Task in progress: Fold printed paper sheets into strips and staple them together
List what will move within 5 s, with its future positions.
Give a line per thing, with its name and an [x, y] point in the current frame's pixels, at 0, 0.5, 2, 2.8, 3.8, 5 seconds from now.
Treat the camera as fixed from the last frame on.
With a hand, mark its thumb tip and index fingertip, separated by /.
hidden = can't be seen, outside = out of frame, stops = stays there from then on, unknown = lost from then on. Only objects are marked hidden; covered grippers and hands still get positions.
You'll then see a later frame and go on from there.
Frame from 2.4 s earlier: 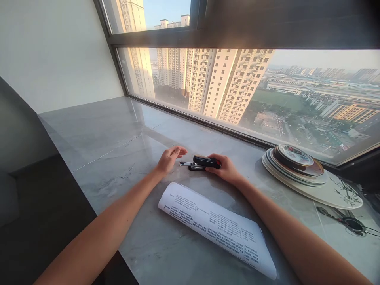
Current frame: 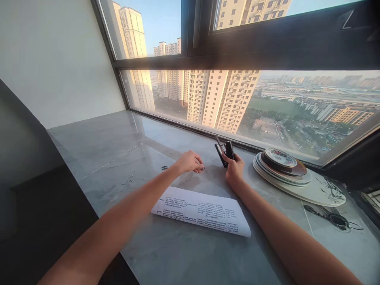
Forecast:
black stapler: [226, 152] [222, 152] [197, 172] [197, 172] [192, 181] [224, 152]
small strip of staples: [164, 168] [164, 168] [178, 166] [181, 170] hidden hidden
small strip of staples: [202, 167] [162, 168] stops
left hand: [208, 167]/[204, 166] [180, 155]/[179, 157] [180, 167]/[183, 164] [182, 172]/[185, 171] [186, 182]/[187, 177] [171, 185]/[176, 173]
right hand: [222, 154]/[225, 153] [219, 155]/[222, 154] [197, 177]/[198, 173] [198, 177]/[197, 173] [194, 188]/[189, 179] [221, 154]/[224, 154]

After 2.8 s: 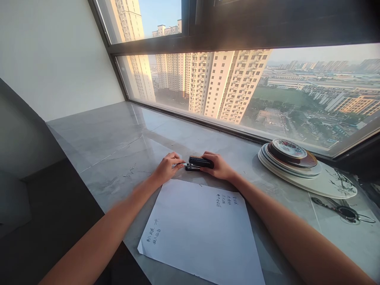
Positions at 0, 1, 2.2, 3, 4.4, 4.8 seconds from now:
black stapler: [199, 164] [194, 174] [228, 144] [222, 148] stops
printed white paper sheet: [200, 230] [200, 230] [200, 230] [212, 230] stops
left hand: [184, 164]/[187, 163] [188, 174]/[189, 170] [172, 177]/[178, 166] [201, 186]/[205, 189] [155, 163]/[157, 164] [130, 169]/[136, 165]
right hand: [200, 169]/[200, 165] [196, 180]/[191, 172] [225, 146]/[227, 146] [221, 149]/[223, 148] stops

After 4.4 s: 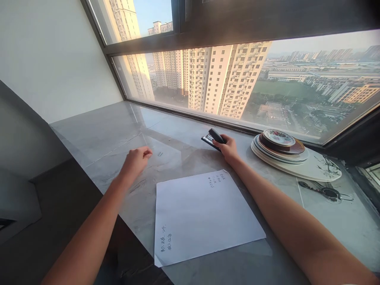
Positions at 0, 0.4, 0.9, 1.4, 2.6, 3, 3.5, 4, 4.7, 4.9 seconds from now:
black stapler: [214, 140] [214, 140] [212, 141] [208, 146] stops
printed white paper sheet: [203, 215] [203, 215] [205, 239] [196, 237] [184, 195] [182, 192] [183, 191] [185, 192] [184, 190] [184, 187]
left hand: [152, 156]/[154, 157] [129, 162]/[135, 159] [197, 271]/[201, 255] [174, 249]/[177, 253] [169, 189]/[171, 185] [167, 179]/[170, 186] [172, 179]/[175, 182] [176, 179]/[178, 180] [175, 177]/[180, 176] [173, 176]/[179, 176]
right hand: [212, 141]/[215, 141] [211, 141]/[215, 141] [211, 143]/[213, 143] [207, 148]/[209, 147] [189, 189]/[188, 180] [188, 178]/[187, 179] [187, 176]/[185, 179] [186, 179]/[183, 179] [185, 168]/[184, 171] [204, 135]/[204, 138]

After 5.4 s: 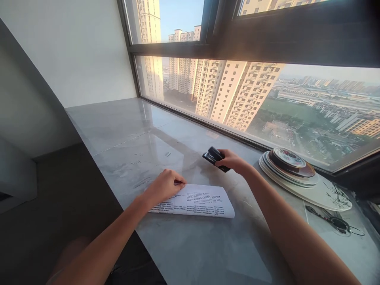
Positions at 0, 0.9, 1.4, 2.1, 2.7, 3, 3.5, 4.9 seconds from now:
black stapler: [216, 158] [200, 194] [198, 190] [200, 190] [199, 193] [198, 194] [196, 188] [210, 172]
printed white paper sheet: [191, 201] [194, 227] [196, 227] [198, 225] [201, 225] [200, 225] [199, 225] [201, 213]
left hand: [184, 185]/[189, 187] [187, 203]/[186, 191] [189, 205]/[193, 195] [192, 203]/[189, 192] [192, 203]/[186, 198] [192, 203]/[187, 199] [194, 203]/[194, 195] [191, 185]/[198, 190]
right hand: [216, 165]/[213, 159] [213, 192]/[196, 201] [200, 210]/[196, 208] [185, 165]/[196, 175] [182, 168]/[192, 181] [182, 169]/[189, 181] [184, 171]/[186, 180] [215, 153]/[216, 168]

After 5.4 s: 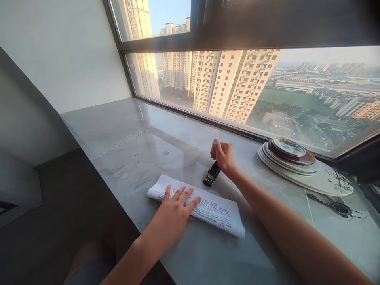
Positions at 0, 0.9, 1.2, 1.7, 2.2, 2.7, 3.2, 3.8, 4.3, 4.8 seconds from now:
black stapler: [213, 173] [221, 156] [219, 157] [218, 156] [224, 154] [225, 154] [221, 159] [222, 160] [221, 162] [224, 164]
printed white paper sheet: [197, 205] [203, 177] [201, 181] [206, 200] [208, 202] [191, 189] [197, 197] [198, 189] stops
left hand: [193, 215]/[201, 199] [207, 177]/[201, 168] [195, 168]/[194, 162] [195, 163]/[188, 162] [208, 197]/[220, 193] [193, 182]/[199, 182] [196, 188]/[203, 190] [158, 155]/[164, 152] [159, 160]/[166, 156] [150, 178]/[158, 173]
right hand: [214, 140]/[215, 158] [223, 158]/[223, 153] [223, 158]/[222, 152] [222, 158]/[222, 153] [227, 156]/[226, 149] [231, 159]/[226, 151] [230, 162]/[222, 159] [229, 163]/[221, 158] [229, 163]/[220, 158] [230, 157]/[227, 165]

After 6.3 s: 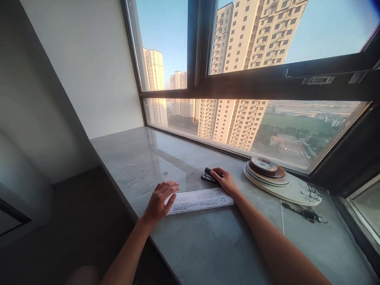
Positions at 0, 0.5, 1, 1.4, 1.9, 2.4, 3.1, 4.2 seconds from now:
black stapler: [211, 175] [228, 174] [219, 190] [198, 189] [201, 189] [199, 188] [190, 187] [205, 196]
printed white paper sheet: [197, 200] [201, 200] [196, 193] [195, 197] [192, 196] stops
left hand: [176, 196]/[182, 191] [183, 209]/[188, 201] [182, 201]/[186, 195] [182, 195]/[184, 197] [184, 190]/[188, 185] [181, 190]/[185, 183] [179, 180]/[180, 176] [199, 193]/[194, 193]
right hand: [213, 172]/[212, 173] [226, 172]/[228, 174] [218, 191]/[220, 188] [198, 189]/[195, 182] [207, 180]/[205, 186] [207, 182]/[207, 186] [199, 196]/[188, 194] [199, 197]/[196, 192]

